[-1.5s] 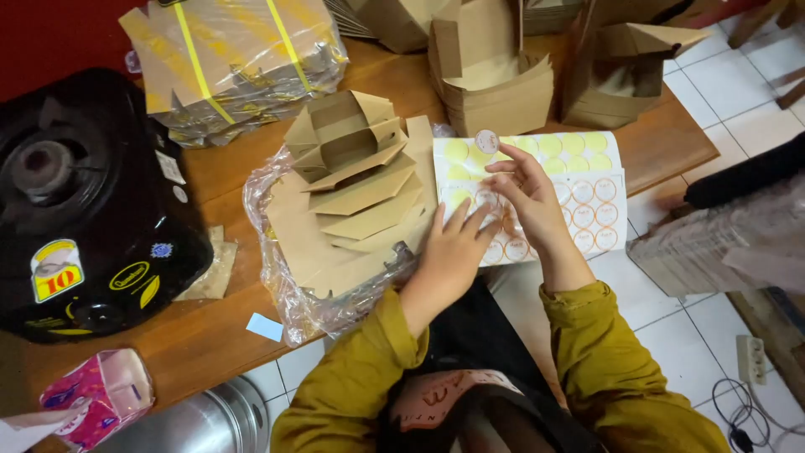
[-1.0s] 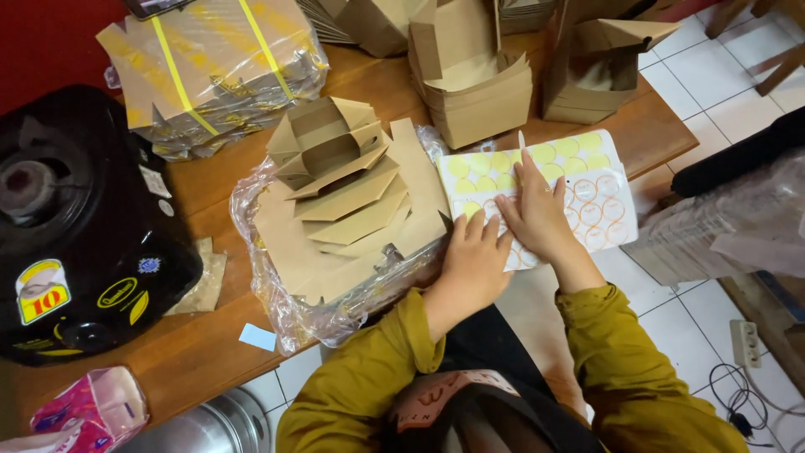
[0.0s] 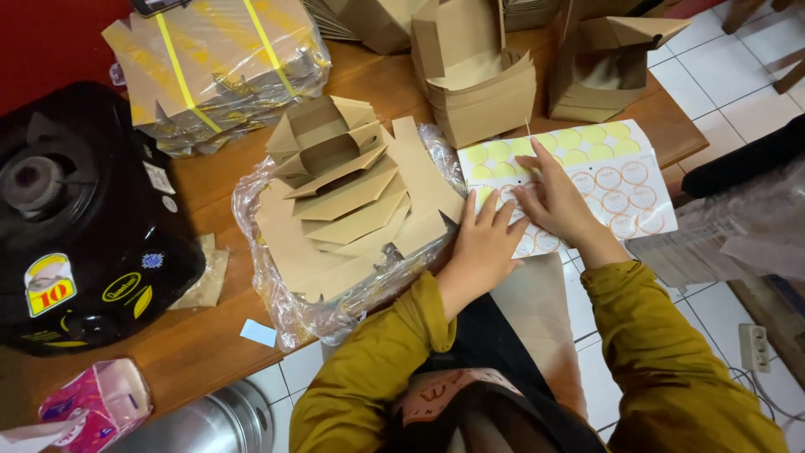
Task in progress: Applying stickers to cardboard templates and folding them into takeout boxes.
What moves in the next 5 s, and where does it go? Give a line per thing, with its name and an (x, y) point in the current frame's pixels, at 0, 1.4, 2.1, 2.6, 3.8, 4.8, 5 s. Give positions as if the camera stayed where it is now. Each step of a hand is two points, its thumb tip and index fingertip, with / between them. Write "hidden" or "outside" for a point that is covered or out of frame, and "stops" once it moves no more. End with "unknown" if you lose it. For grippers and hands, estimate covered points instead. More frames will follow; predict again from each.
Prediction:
sheets of round stickers: (566, 186) (549, 180) (549, 180) (549, 180) (549, 180) (569, 187) (569, 187)
fanned stack of kraft takeout boxes: (337, 174) (334, 186) (355, 213) (354, 215) (346, 202) (340, 172) (340, 172)
round white logo sticker: (528, 131) hidden (347, 204) (348, 206) (339, 200) hidden hidden
left hand: (519, 264)/(526, 219) (338, 232)/(309, 200) (360, 256)/(358, 242) (361, 256)/(362, 242) (353, 244)/(359, 227) (499, 214)/(496, 174) (508, 214)/(498, 170)
right hand: (520, 195)/(535, 140) (383, 179)/(368, 121) (359, 178)/(358, 195) (359, 195)/(356, 206) (356, 244)/(339, 188) (539, 205)/(529, 184) (532, 207)/(527, 189)

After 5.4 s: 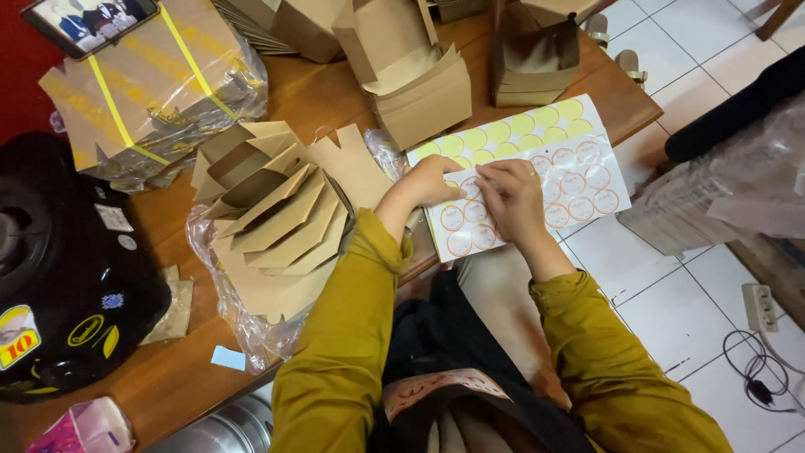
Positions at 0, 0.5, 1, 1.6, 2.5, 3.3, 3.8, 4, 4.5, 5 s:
fanned stack of kraft takeout boxes: (270, 199) (270, 199) (270, 199) (270, 199) (286, 240) (306, 260) (306, 266) (304, 268) (305, 270) (298, 256)
round white logo sticker: (472, 189) (469, 186) (478, 191) (395, 77) (317, 163) (305, 232) (317, 255) (319, 256) (324, 259) (301, 233)
left hand: (466, 192)/(467, 176) (463, 199)/(467, 177) (457, 163)/(460, 172) (231, 186)/(163, 144) (307, 276)/(287, 261) (311, 296)/(305, 284) (314, 301)/(309, 291) (311, 300)/(308, 292) (310, 305)/(312, 292) (295, 296)/(282, 260)
right hand: (479, 180)/(478, 168) (477, 180)/(480, 180) (484, 193)/(487, 192) (408, 156)/(409, 90) (321, 230)/(304, 165) (293, 222)/(301, 230) (306, 244)/(309, 249) (307, 245)/(314, 249) (308, 250)/(315, 243) (316, 190)/(305, 152)

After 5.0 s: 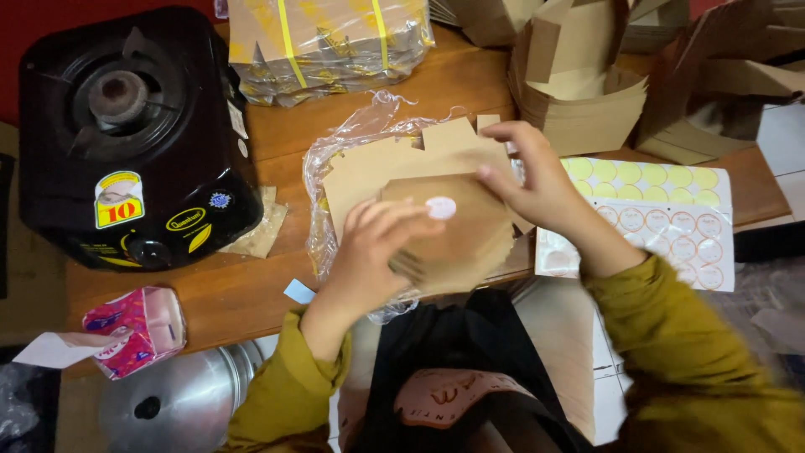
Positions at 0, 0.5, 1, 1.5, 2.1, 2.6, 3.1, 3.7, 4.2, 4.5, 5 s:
fanned stack of kraft takeout boxes: (447, 229) (434, 140) (426, 130) (170, 180) (103, 194) (65, 161) stops
left hand: (420, 266)/(436, 228) (381, 201)/(374, 172) (378, 200)/(359, 175) (121, 248)/(96, 225) (38, 248)/outside (125, 254)/(87, 262) (175, 236)/(135, 230) (174, 202)/(125, 212) (182, 206)/(125, 216) (200, 207)/(143, 217) (465, 189)/(442, 143)
right hand: (480, 172)/(485, 132) (484, 207)/(494, 171) (476, 204)/(478, 183) (247, 244)/(237, 185) (154, 246)/(141, 176) (188, 262)/(180, 195) (251, 258)/(243, 193) (349, 232)/(357, 170) (348, 233)/(354, 175) (350, 234)/(354, 177) (497, 185)/(524, 139)

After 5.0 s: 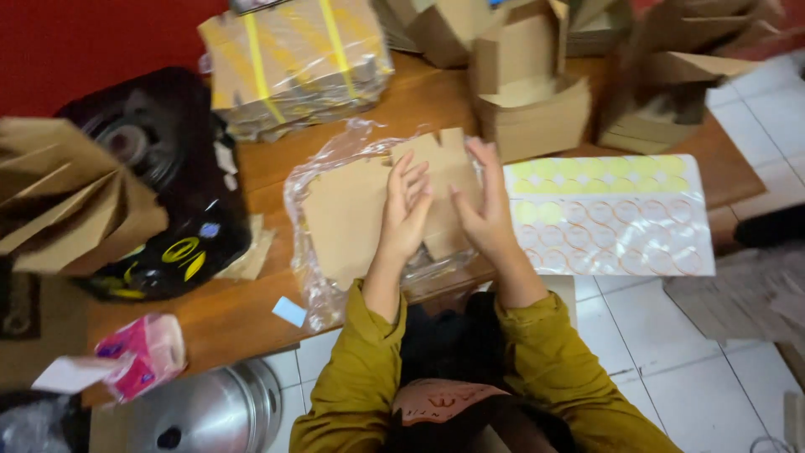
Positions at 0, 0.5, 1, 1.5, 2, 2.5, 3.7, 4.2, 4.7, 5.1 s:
sheets of round stickers: (606, 215) (606, 215) (606, 215) (606, 215) (606, 215) (606, 215) (606, 215) (599, 214) (613, 207) (542, 188)
tall nested stack of kraft takeout boxes: (528, 86) (525, 82) (528, 85) (537, 61) (284, 192) (205, 289) (171, 306) stops
left hand: (428, 194)/(403, 154) (513, 119)/(486, 92) (525, 132)/(501, 97) (502, 127)/(484, 84) (280, 290)/(244, 262) (229, 355)/(167, 361) (344, 301)/(311, 287) (528, 244)/(538, 214) (521, 204)/(500, 170) (547, 267)/(522, 201)
right hand: (453, 187)/(470, 142) (555, 140)/(603, 82) (554, 136)/(602, 89) (554, 145)/(625, 90) (349, 270)/(354, 220) (272, 353)/(263, 314) (350, 295)/(337, 245) (550, 287)/(559, 216) (605, 247)/(590, 213) (519, 254)/(520, 210)

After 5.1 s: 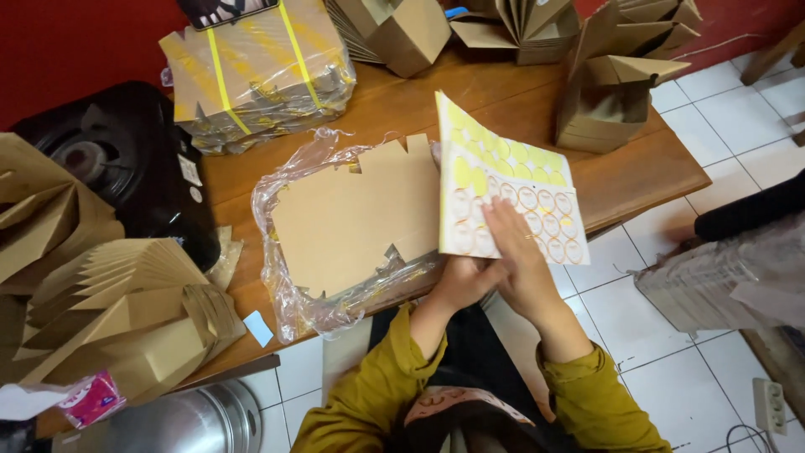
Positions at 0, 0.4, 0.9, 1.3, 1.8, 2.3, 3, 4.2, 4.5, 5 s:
sheets of round stickers: (509, 189) (412, 192) (368, 196) (359, 200) (364, 189) (364, 186) (361, 186) (356, 190) (356, 193) (357, 203)
left hand: (513, 263)/(486, 200) (385, 244)/(373, 232) (348, 243)/(338, 231) (332, 235)/(324, 222) (348, 241)/(344, 230) (348, 238)/(340, 223) (349, 241)/(337, 224) (352, 244)/(331, 224) (354, 252)/(334, 234) (359, 270)/(344, 256)
right hand: (486, 251)/(485, 208) (425, 272)/(411, 237) (407, 257)/(393, 228) (401, 243)/(390, 218) (400, 236)/(390, 215) (400, 232)/(390, 209) (401, 230)/(390, 208) (395, 235)/(387, 205) (395, 224)/(390, 209) (395, 214)/(386, 201)

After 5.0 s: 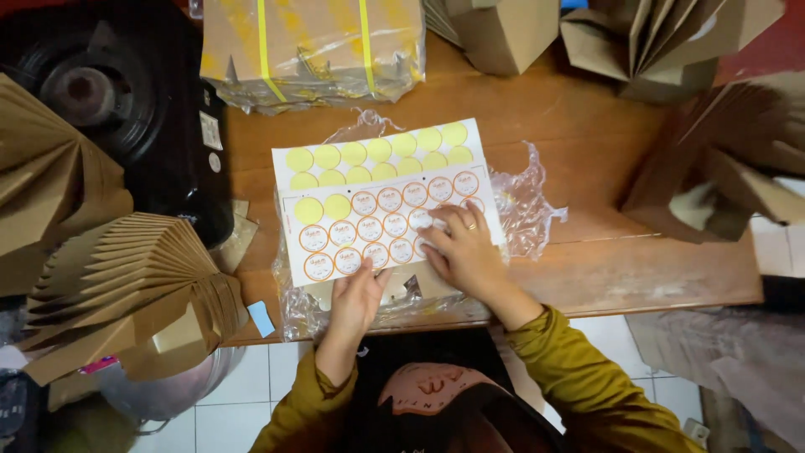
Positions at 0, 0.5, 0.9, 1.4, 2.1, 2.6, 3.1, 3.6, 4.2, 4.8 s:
left hand: (370, 269)/(358, 248) (374, 283)/(366, 265) (375, 264)/(368, 241) (377, 262)/(365, 237) (378, 265)/(367, 244) (375, 268)/(367, 249) (376, 254)/(364, 227) (377, 252)/(361, 217) (376, 247)/(362, 217) (375, 251)/(366, 222)

